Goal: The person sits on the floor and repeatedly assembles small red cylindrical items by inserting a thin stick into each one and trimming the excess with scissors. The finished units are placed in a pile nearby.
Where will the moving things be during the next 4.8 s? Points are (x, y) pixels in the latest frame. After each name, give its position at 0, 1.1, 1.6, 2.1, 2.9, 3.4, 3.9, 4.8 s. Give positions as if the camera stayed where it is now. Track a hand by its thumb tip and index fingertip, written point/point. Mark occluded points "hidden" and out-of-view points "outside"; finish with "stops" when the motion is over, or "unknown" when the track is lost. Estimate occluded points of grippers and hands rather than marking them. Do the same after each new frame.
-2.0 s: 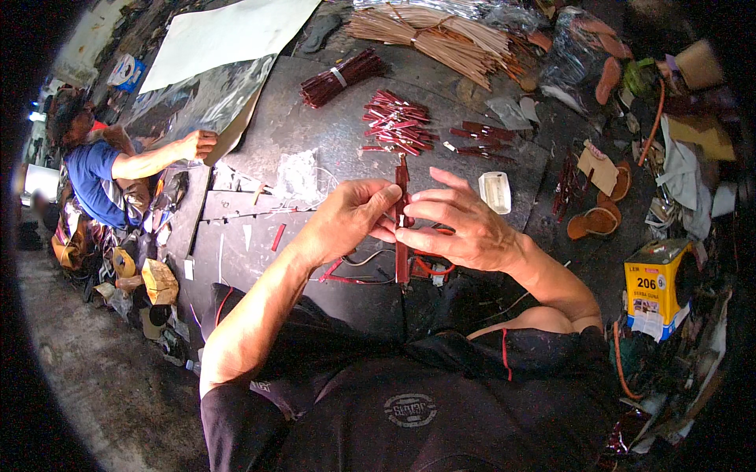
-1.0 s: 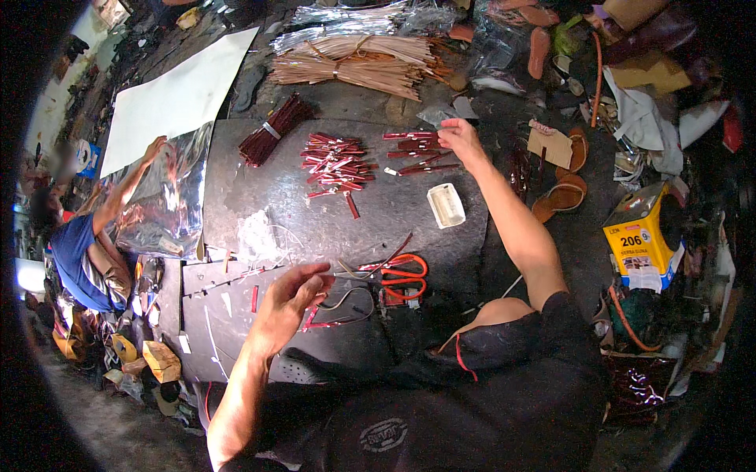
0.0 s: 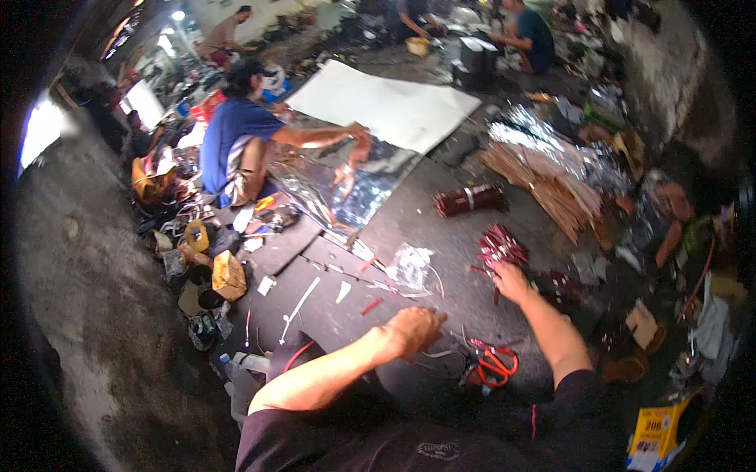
dark red strap with metal buckle: (491, 271) (543, 248) (604, 280) (601, 292) (592, 289) (592, 286) (594, 287) (476, 246)
left hand: (440, 338)/(441, 318) (329, 451)/(564, 459) (516, 318)/(525, 297) (400, 264)/(394, 251) (401, 273)/(396, 261) (398, 273)/(393, 260) (399, 274)/(396, 260) (469, 246)/(467, 247)
right hand: (495, 279)/(494, 265) (543, 255)/(549, 237) (595, 289)/(609, 274) (594, 301)/(606, 287) (588, 300)/(598, 288) (589, 296)/(598, 284) (592, 296)/(601, 283) (485, 258)/(494, 224)

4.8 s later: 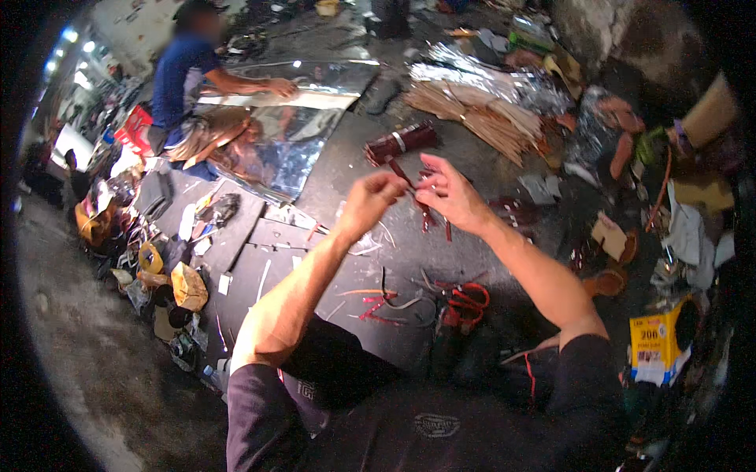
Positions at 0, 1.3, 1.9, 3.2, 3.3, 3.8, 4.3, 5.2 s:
dark red strap with metal buckle: (409, 185) (388, 211) (399, 215) (424, 253) (422, 254) (423, 253) (427, 253) (417, 221)
left hand: (401, 186)/(401, 189) (380, 192)/(384, 198) (389, 192)/(399, 197) (420, 223)/(429, 236) (418, 224)/(428, 238) (423, 220)/(430, 235) (427, 221)/(434, 236) (399, 199)/(411, 205)
right hand: (421, 195)/(424, 159) (505, 277)/(518, 260) (509, 270)/(521, 257) (454, 254)/(430, 243) (450, 254)/(426, 245) (451, 262)/(428, 256) (451, 265)/(434, 262) (439, 259)/(436, 235)

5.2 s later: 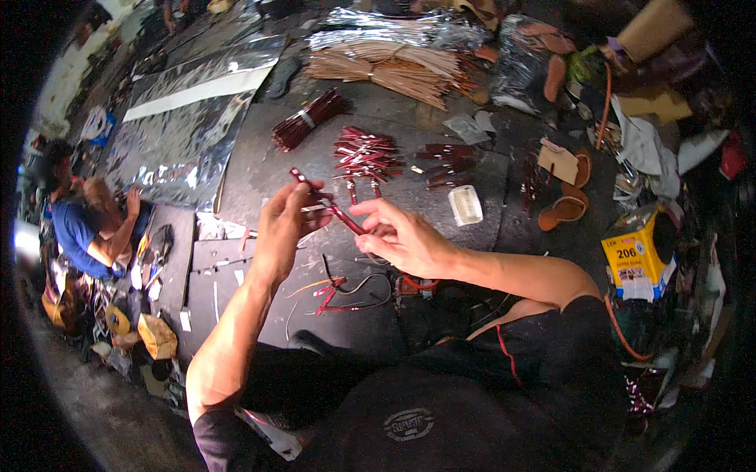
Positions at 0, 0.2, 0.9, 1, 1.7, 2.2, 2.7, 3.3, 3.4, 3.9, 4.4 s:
dark red strap with metal buckle: (330, 204) (332, 193) (443, 192) stops
thin dark red strip with pale underside: (419, 242) (419, 242) (419, 242) (419, 242) (419, 242) (419, 242) (388, 256) (374, 236) (352, 238) (355, 232) (356, 227)
left hand: (303, 186)/(321, 187) (301, 185)/(319, 182) (334, 232)/(334, 223) (333, 231)/(332, 222) (330, 234)/(331, 222) (326, 241)/(324, 231) (297, 253)/(294, 243) (320, 265)/(319, 260) (333, 250)/(334, 251) (339, 215)/(344, 218) (326, 209)/(332, 208)
right hand: (365, 241)/(355, 214) (375, 217)/(371, 191) (471, 181)/(466, 170) (472, 183)/(467, 172) (469, 210)/(472, 186) (410, 219)/(403, 206) (389, 248)/(383, 231) (375, 245)/(362, 218) (363, 240)/(353, 203) (374, 232)/(360, 198) (366, 239)/(361, 196)

